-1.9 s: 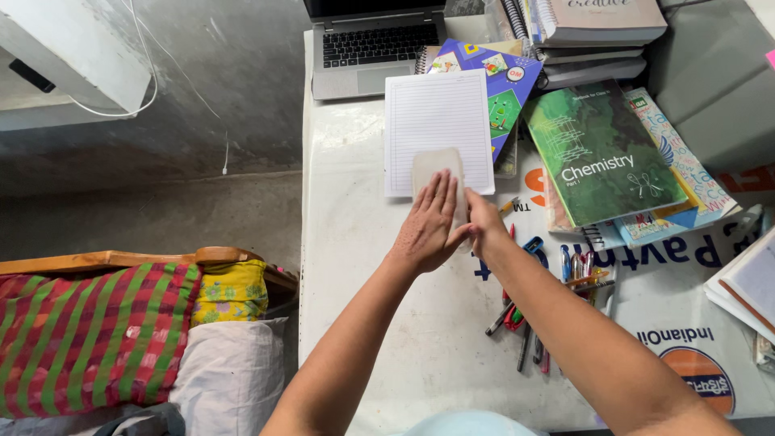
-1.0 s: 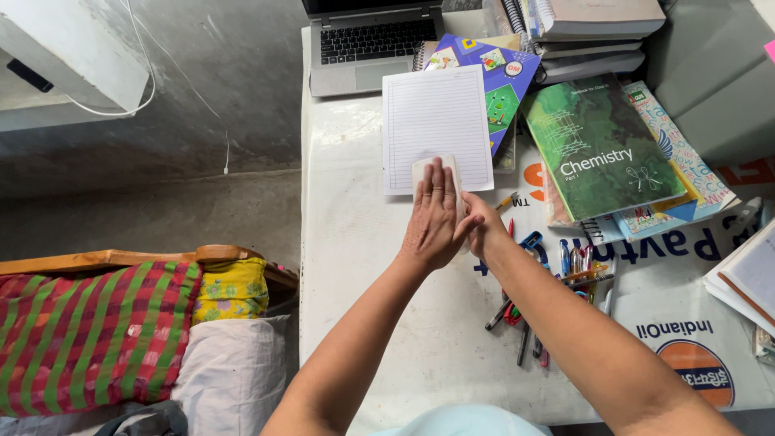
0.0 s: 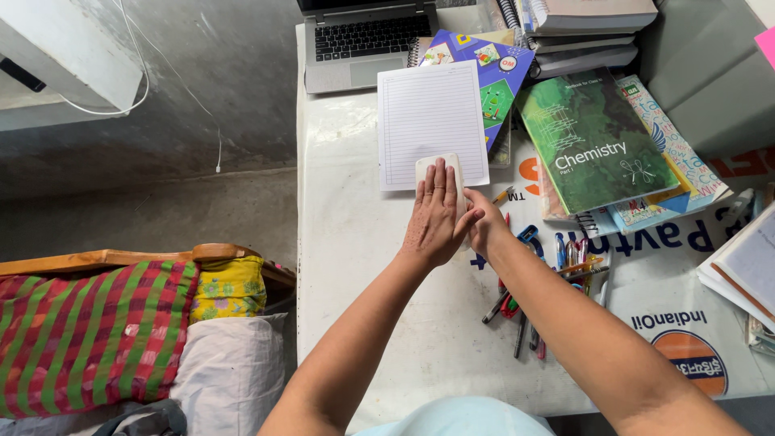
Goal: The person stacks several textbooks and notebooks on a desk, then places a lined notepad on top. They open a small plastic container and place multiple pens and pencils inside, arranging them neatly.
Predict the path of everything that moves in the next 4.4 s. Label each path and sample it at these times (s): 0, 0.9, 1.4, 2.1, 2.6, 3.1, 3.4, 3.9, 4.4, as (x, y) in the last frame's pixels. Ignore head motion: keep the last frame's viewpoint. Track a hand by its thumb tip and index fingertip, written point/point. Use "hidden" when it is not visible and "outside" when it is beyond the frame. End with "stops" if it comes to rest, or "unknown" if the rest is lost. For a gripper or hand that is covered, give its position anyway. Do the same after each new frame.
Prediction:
translucent plastic pencil case: (441, 194) (441, 199) (442, 202) (428, 246) (429, 238) (429, 232) (426, 234) (420, 243) (419, 245)
left hand: (482, 211)/(447, 170) (484, 216)/(441, 178) (480, 217)/(440, 179) (399, 200)/(390, 193) (396, 183)/(393, 184) (389, 180)/(384, 184) (378, 185)/(386, 193) (377, 205)/(380, 210) (381, 205)/(379, 209)
right hand: (468, 190)/(449, 193) (466, 191)/(448, 201) (469, 197)/(453, 202) (433, 220)/(420, 209) (423, 250)/(426, 235) (423, 257)/(427, 248) (423, 261)/(426, 251) (421, 265)/(420, 256) (424, 268)/(422, 258)

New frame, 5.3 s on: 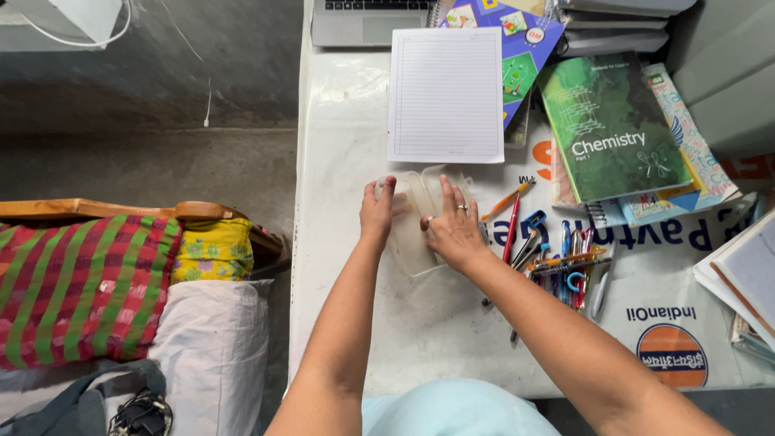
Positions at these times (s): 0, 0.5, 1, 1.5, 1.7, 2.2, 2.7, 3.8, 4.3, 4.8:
red pen: (512, 230) (512, 230) (512, 230) (512, 230) (512, 230) (512, 230) (512, 230) (512, 230) (512, 230) (524, 209)
left hand: (390, 177)/(382, 181) (406, 177)/(384, 178) (425, 213)/(424, 203) (316, 195)/(324, 197) (259, 193)/(267, 200) (266, 208)/(264, 212) (265, 200)/(273, 208) (248, 142)/(262, 125) (446, 176)/(445, 169) (499, 212)/(492, 207)
right hand: (429, 244)/(427, 229) (432, 231)/(439, 213) (428, 236)/(430, 216) (400, 216)/(394, 202) (379, 214)/(373, 205) (359, 214)/(352, 204) (340, 213)/(334, 203) (224, 162)/(237, 101) (500, 179)/(504, 172) (511, 226)/(515, 227)

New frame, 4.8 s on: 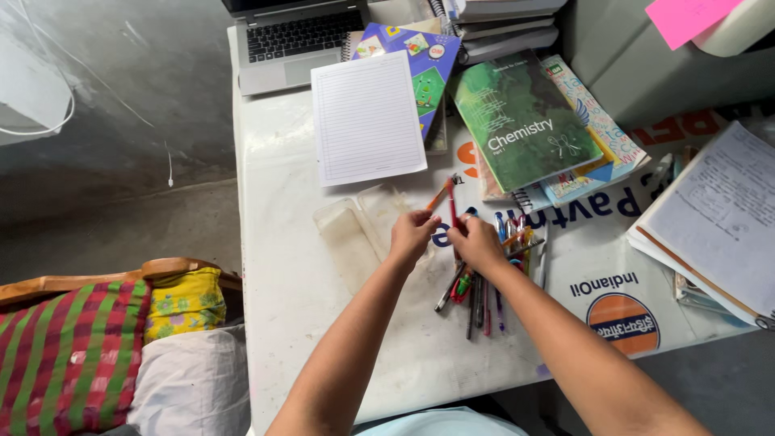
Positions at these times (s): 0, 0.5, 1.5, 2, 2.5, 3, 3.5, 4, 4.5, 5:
red pen: (454, 212) (396, 233) (341, 219) (346, 212) (337, 226) (348, 231) (357, 235) (355, 245) (359, 235) (359, 235)
bunch of orange and black pens: (523, 248) (523, 248) (523, 248) (523, 248) (523, 248) (523, 248) (523, 248) (523, 248) (506, 250) (488, 251)
left hand: (437, 219)/(431, 215) (377, 214)/(386, 213) (328, 206)/(340, 204) (337, 200)/(341, 199) (340, 224)/(351, 223) (358, 232)/(363, 225) (363, 238)/(367, 221) (349, 239)/(357, 223) (439, 240)/(448, 240) (465, 263)/(464, 246)
right hand: (448, 230)/(454, 230) (416, 242)/(408, 242) (363, 235)/(365, 240) (359, 218)/(362, 233) (377, 215)/(378, 213) (372, 223)/(372, 219) (373, 226)/(378, 232) (359, 251)/(367, 252) (473, 259)/(462, 250) (497, 259)/(487, 248)

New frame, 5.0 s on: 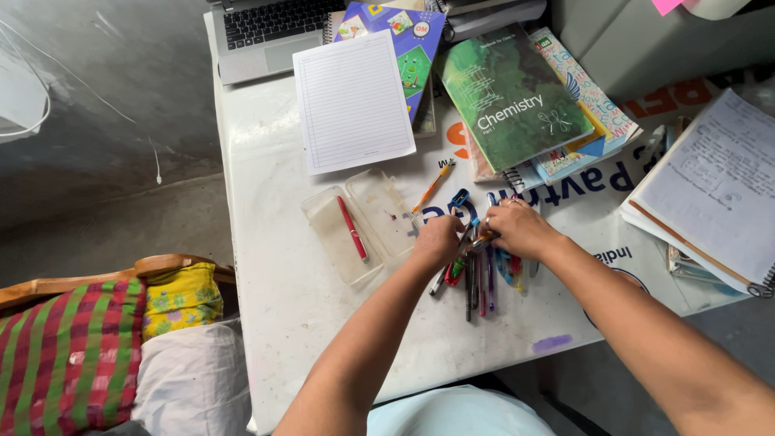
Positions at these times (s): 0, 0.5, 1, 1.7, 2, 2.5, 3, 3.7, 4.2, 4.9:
translucent plastic pencil case: (360, 226) (360, 226) (360, 226) (360, 226) (360, 226) (360, 226) (360, 226) (367, 224) (390, 209) (405, 199)
bunch of orange and black pens: (486, 236) (495, 205) (488, 195) (339, 231) (340, 235) (330, 231) stops
orange pen: (431, 191) (431, 191) (431, 191) (431, 191) (431, 191) (433, 185) (435, 179) (356, 225) (384, 214) (384, 214)
left hand: (463, 249)/(462, 232) (443, 216)/(440, 201) (431, 209)/(430, 194) (359, 232)/(347, 224) (369, 232)/(332, 223) (382, 217)/(357, 177) (406, 189)/(397, 158) (326, 229)/(313, 205) (364, 227)/(343, 223) (412, 244)/(422, 217)
right hand: (495, 244)/(485, 233) (485, 224)/(486, 207) (473, 202)/(473, 207) (360, 236)/(350, 230) (380, 227)/(369, 223) (418, 186)/(416, 180) (449, 180)/(438, 176) (351, 231)/(355, 218) (435, 211)/(438, 209) (466, 249)/(459, 248)

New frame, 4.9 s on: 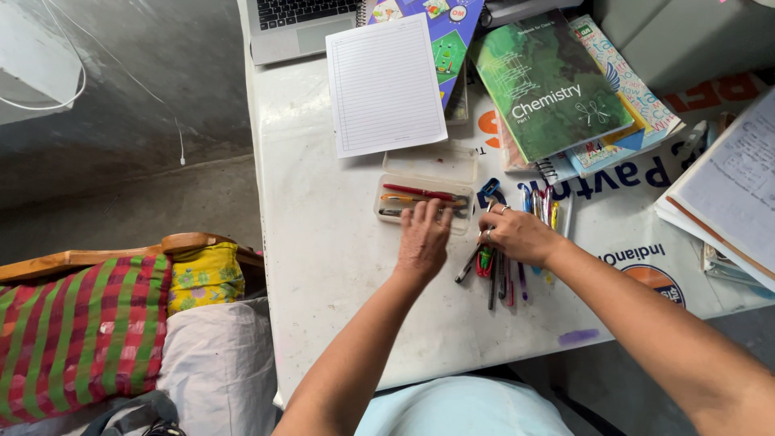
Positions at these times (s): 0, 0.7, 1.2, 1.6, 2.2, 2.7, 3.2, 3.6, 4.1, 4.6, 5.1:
clear pen with black cap: (473, 253) (425, 218) hidden hidden hidden hidden hidden hidden hidden hidden hidden
slim gray pen: (493, 276) (489, 245) (430, 216) (435, 220) (435, 220) hidden hidden hidden hidden hidden hidden
black pen: hidden (496, 281) (496, 281) (496, 281) (494, 275) (467, 226) (429, 212) (423, 213) (424, 217) stops
left hand: (433, 235)/(444, 208) (400, 234)/(389, 228) (400, 235)/(392, 212) (397, 237)/(387, 216) (398, 238)/(386, 216) (397, 237)/(387, 221) stops
right hand: (488, 242)/(481, 241) (513, 224)/(496, 222) (461, 222)/(457, 218) (515, 252)/(499, 251) (505, 247)/(495, 243) (511, 227)/(503, 220) (454, 211)/(453, 210) (440, 214)/(445, 203) (443, 223)/(438, 218) (463, 202)/(448, 202) (559, 223)/(578, 226)

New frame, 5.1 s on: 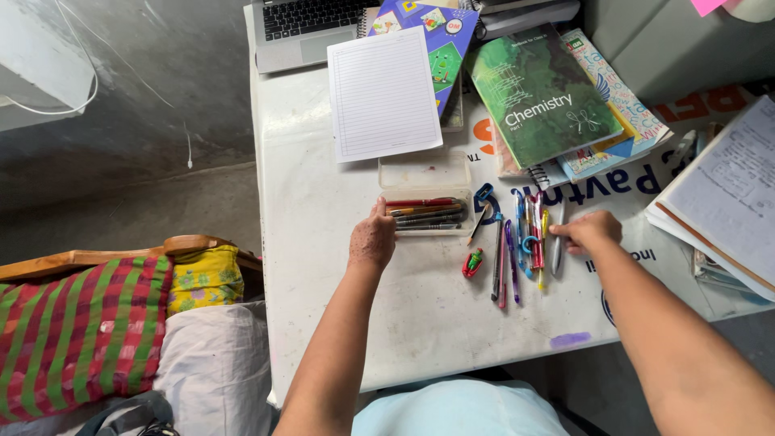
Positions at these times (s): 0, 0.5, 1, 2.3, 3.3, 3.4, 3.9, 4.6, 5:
silver pen: (557, 240) (534, 220) (436, 180) (413, 234) (429, 231) (429, 231) (429, 231) (429, 231) hidden
yellow pen: (544, 247) (544, 247) (544, 247) (544, 247) (544, 247) (544, 247) (544, 247) (448, 197) (405, 231)
left hand: (392, 235)/(385, 224) (393, 237)/(383, 212) (401, 232)/(386, 220) (400, 228)/(381, 210) (396, 229)/(383, 214) (394, 224)/(392, 217) (399, 202)/(400, 207) (399, 207)/(399, 210) (396, 213)/(398, 215)
right hand: (554, 227)/(573, 229) (533, 199)/(543, 209) (448, 184)/(444, 177) (437, 227)/(420, 228) (452, 217)/(437, 208) (487, 198)/(482, 194) (541, 228)/(558, 229) (452, 195)/(443, 183) (432, 225)/(421, 219)

